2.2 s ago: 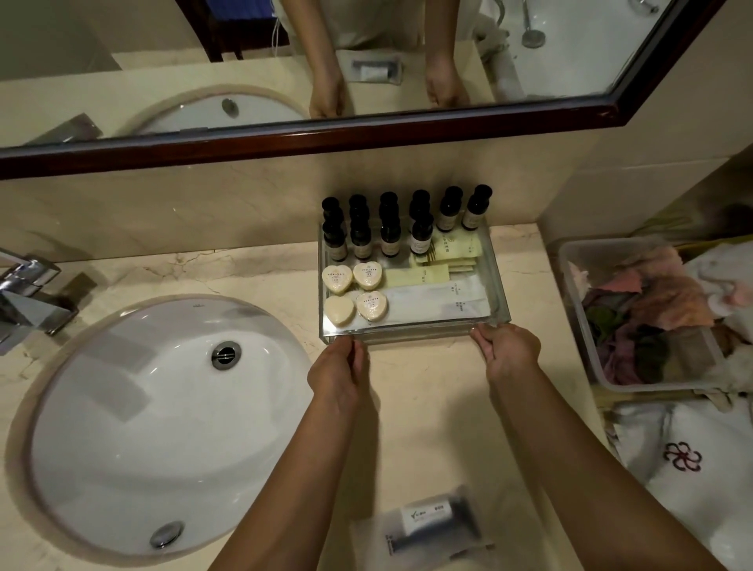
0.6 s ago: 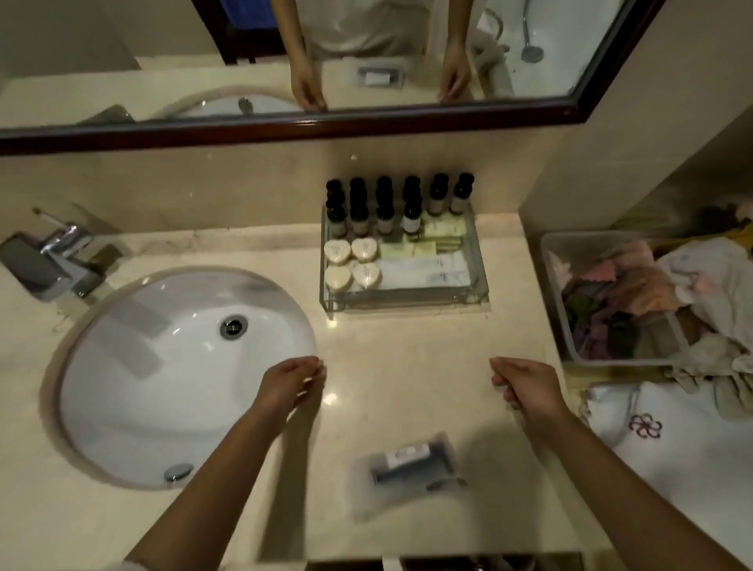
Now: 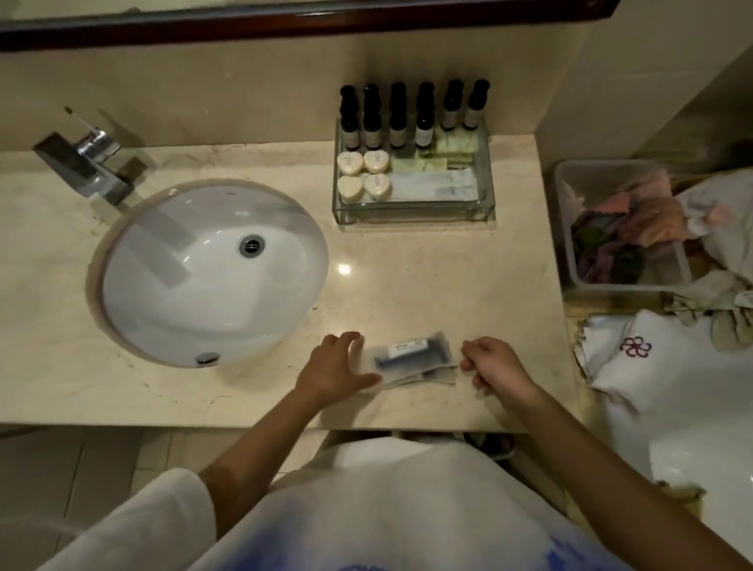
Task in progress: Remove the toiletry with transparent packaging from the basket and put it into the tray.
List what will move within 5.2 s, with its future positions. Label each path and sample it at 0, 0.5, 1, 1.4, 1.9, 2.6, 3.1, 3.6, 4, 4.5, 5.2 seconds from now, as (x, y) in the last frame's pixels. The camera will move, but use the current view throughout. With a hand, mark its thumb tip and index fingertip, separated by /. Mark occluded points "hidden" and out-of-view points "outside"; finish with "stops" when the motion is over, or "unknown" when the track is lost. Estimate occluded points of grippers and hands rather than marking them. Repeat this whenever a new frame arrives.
razor in translucent packet: (405, 358) (411, 357) (419, 344) (437, 268) (455, 220) (444, 175) (444, 179) (442, 171) stops
left hand: (382, 376)/(362, 333) (400, 371)/(394, 335) (394, 366)/(409, 349) (388, 291)/(365, 258) (407, 214)/(411, 215) (395, 167)/(401, 155) (417, 182)/(415, 169) (404, 205)/(408, 190) (382, 302)/(377, 294) (378, 381)/(375, 348) (373, 370)/(367, 370)
right hand: (465, 341)/(460, 352) (442, 344)/(452, 337) (433, 328)/(433, 339) (469, 279)/(469, 270) (497, 221)/(496, 220) (485, 169)/(482, 172) (483, 157)/(482, 170) (496, 160)/(494, 171) (468, 302)/(468, 294) (430, 380)/(424, 329) (440, 368)/(435, 344)

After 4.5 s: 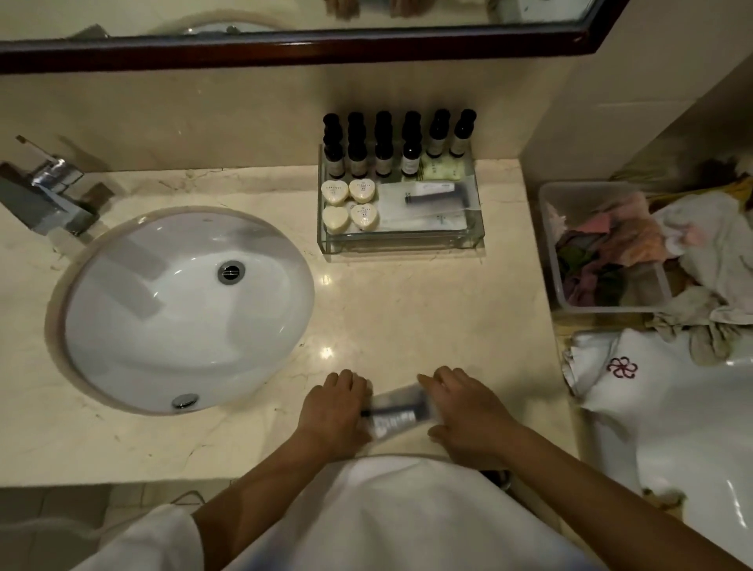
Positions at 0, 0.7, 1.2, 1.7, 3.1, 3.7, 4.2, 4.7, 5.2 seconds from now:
razor in translucent packet: (394, 413) (395, 405) (427, 317) (431, 213) (435, 190) (440, 205) (442, 198) (436, 193) (434, 195)
left hand: (371, 424)/(366, 386) (365, 411)/(359, 412) (385, 311)/(382, 306) (391, 209)/(388, 202) (416, 207)/(408, 177) (419, 216)/(415, 175) (412, 221)/(398, 194) (418, 207)/(405, 181) (419, 210)/(409, 177)
right hand: (425, 421)/(416, 366) (434, 406)/(428, 380) (467, 319)/(466, 279) (475, 219)/(472, 181) (453, 183)/(466, 142) (467, 188)/(469, 178) (471, 182)/(474, 168) (457, 167)/(478, 166) (470, 167)/(487, 160)

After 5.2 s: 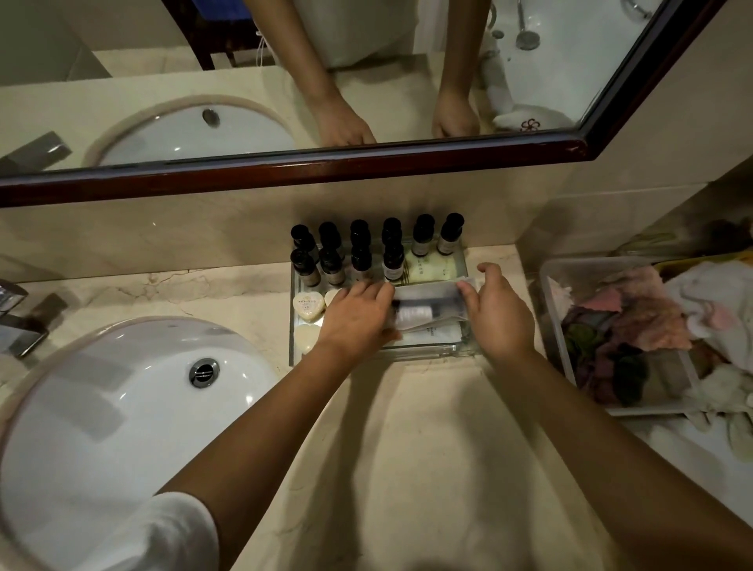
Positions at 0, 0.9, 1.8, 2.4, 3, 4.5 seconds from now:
left hand: (405, 326)/(392, 287) (406, 326)/(392, 288) (402, 325)/(388, 289) (407, 362)/(397, 309) (325, 373)/(311, 345) (307, 349)/(273, 315)
right hand: (460, 277)/(480, 263) (467, 279)/(466, 266) (460, 278)/(460, 278) (459, 313)/(458, 296) (394, 379)/(382, 358) (349, 338)/(374, 301)

